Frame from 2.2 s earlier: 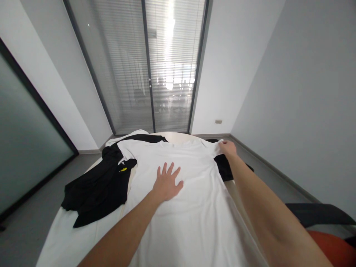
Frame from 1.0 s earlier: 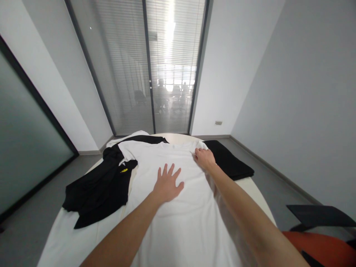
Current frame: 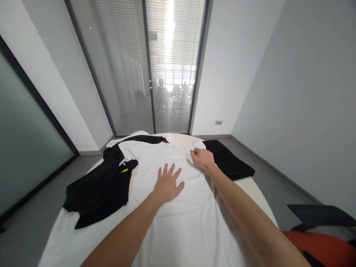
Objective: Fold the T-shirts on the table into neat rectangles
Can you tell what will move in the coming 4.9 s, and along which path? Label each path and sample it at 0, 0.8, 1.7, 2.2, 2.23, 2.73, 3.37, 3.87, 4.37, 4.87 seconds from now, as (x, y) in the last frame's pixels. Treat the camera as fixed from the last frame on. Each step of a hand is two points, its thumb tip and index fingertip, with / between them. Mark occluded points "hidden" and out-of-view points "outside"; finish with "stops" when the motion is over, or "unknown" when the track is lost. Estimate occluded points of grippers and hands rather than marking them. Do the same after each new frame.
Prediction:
white T-shirt: (185, 197) (185, 198) (182, 197) (182, 195) (182, 197) (183, 196) (176, 199) stops
right hand: (192, 151)/(195, 154) (212, 160)/(212, 159) (203, 143)/(204, 145) unknown

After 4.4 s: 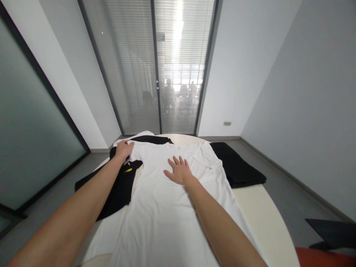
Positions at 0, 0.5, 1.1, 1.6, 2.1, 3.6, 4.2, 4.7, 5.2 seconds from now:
white T-shirt: (180, 200) (181, 201) (180, 201) (175, 199) (176, 199) (174, 195) (173, 196) (176, 203) (177, 212)
left hand: (133, 143)/(131, 142) (157, 149)/(157, 144) (155, 165)/(155, 162) (143, 166)/(145, 157) (145, 162)/(146, 157) (141, 163)/(145, 161) (144, 161)/(146, 160) (144, 162)/(145, 157) (145, 162)/(145, 156)
right hand: (164, 171)/(169, 159) (164, 171)/(169, 160) (165, 169)/(169, 159) (163, 157)/(165, 156) (169, 159)/(170, 160) (157, 143)/(156, 141) (155, 149)/(154, 144) (152, 170)/(154, 159) (147, 192)/(148, 179)

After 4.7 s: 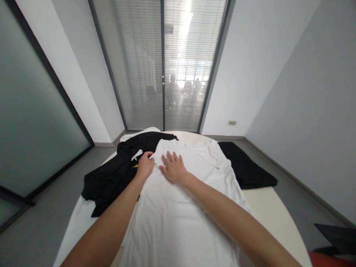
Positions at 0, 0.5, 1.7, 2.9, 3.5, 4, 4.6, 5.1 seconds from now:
white T-shirt: (185, 200) (186, 209) (188, 206) (185, 198) (181, 196) (188, 196) (191, 196) (193, 198)
left hand: (152, 159)/(153, 153) (152, 159)/(153, 153) (153, 160)/(154, 154) (161, 159)/(157, 155) (162, 162)/(159, 158) (174, 167)/(173, 162) (181, 180)/(179, 174) (176, 208)/(173, 199)
right hand: (160, 167)/(162, 156) (157, 188)/(158, 176) outside (167, 148)/(167, 146) (166, 149)/(162, 143) (174, 147)/(172, 140) (177, 151)/(176, 143) (179, 154)/(180, 150)

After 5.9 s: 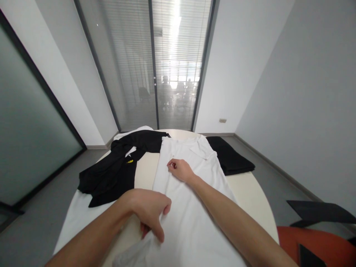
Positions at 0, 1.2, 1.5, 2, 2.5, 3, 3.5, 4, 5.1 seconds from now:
white T-shirt: (186, 196) (187, 194) (188, 196) (188, 195) (188, 196) (190, 194) (191, 193) (191, 193) (189, 206)
left hand: (158, 248)/(166, 221) (171, 258)/(186, 238) (162, 178)/(160, 177) (162, 169)/(163, 165) (163, 172)/(164, 166) stops
right hand: (170, 167)/(168, 167) (173, 165)/(170, 165) (170, 165)/(169, 164) (172, 163)/(171, 156) (169, 165)/(169, 162) (156, 261)/(149, 259) outside outside (176, 190)/(181, 194)

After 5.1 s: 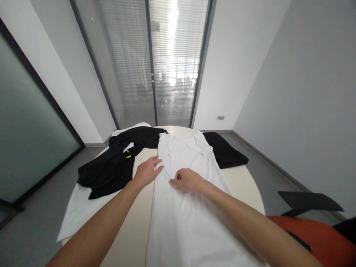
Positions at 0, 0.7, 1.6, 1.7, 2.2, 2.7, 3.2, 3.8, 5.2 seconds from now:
white T-shirt: (185, 196) (184, 187) (182, 184) (182, 183) (181, 179) (180, 180) (186, 182) (185, 183) (183, 183)
left hand: (162, 166)/(162, 161) (165, 170)/(165, 161) (169, 178)/(169, 164) (168, 178)/(169, 163) (168, 178)/(169, 162) (168, 178)/(169, 162) (172, 167)/(168, 155) unknown
right hand: (172, 181)/(177, 185) (169, 150)/(174, 152) (161, 150)/(161, 143) (159, 148)/(158, 142) (156, 143)/(159, 137) (159, 138)/(160, 135) (204, 140)/(208, 139) (199, 142)/(197, 137) (179, 147)/(180, 145)

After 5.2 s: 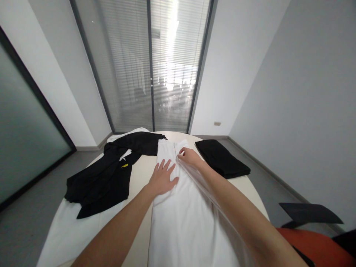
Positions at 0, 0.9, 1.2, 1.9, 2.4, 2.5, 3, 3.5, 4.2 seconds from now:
white T-shirt: (184, 196) (181, 192) (181, 189) (179, 187) (177, 184) (177, 184) (182, 192) stops
left hand: (177, 178)/(175, 165) (160, 155)/(161, 151) (159, 153)/(163, 148) (164, 143)/(165, 144) (164, 145)/(164, 138) (164, 146)/(164, 139) (176, 174)/(177, 166) (178, 181)/(181, 172) (177, 181)/(189, 175)
right hand: (179, 156)/(180, 154) (189, 156)/(186, 151) (189, 153)/(185, 145) (186, 148)/(183, 144) (183, 150)/(181, 144) (183, 150)/(182, 145) (188, 172)/(191, 170) (185, 175)/(187, 175) (207, 196)/(206, 192)

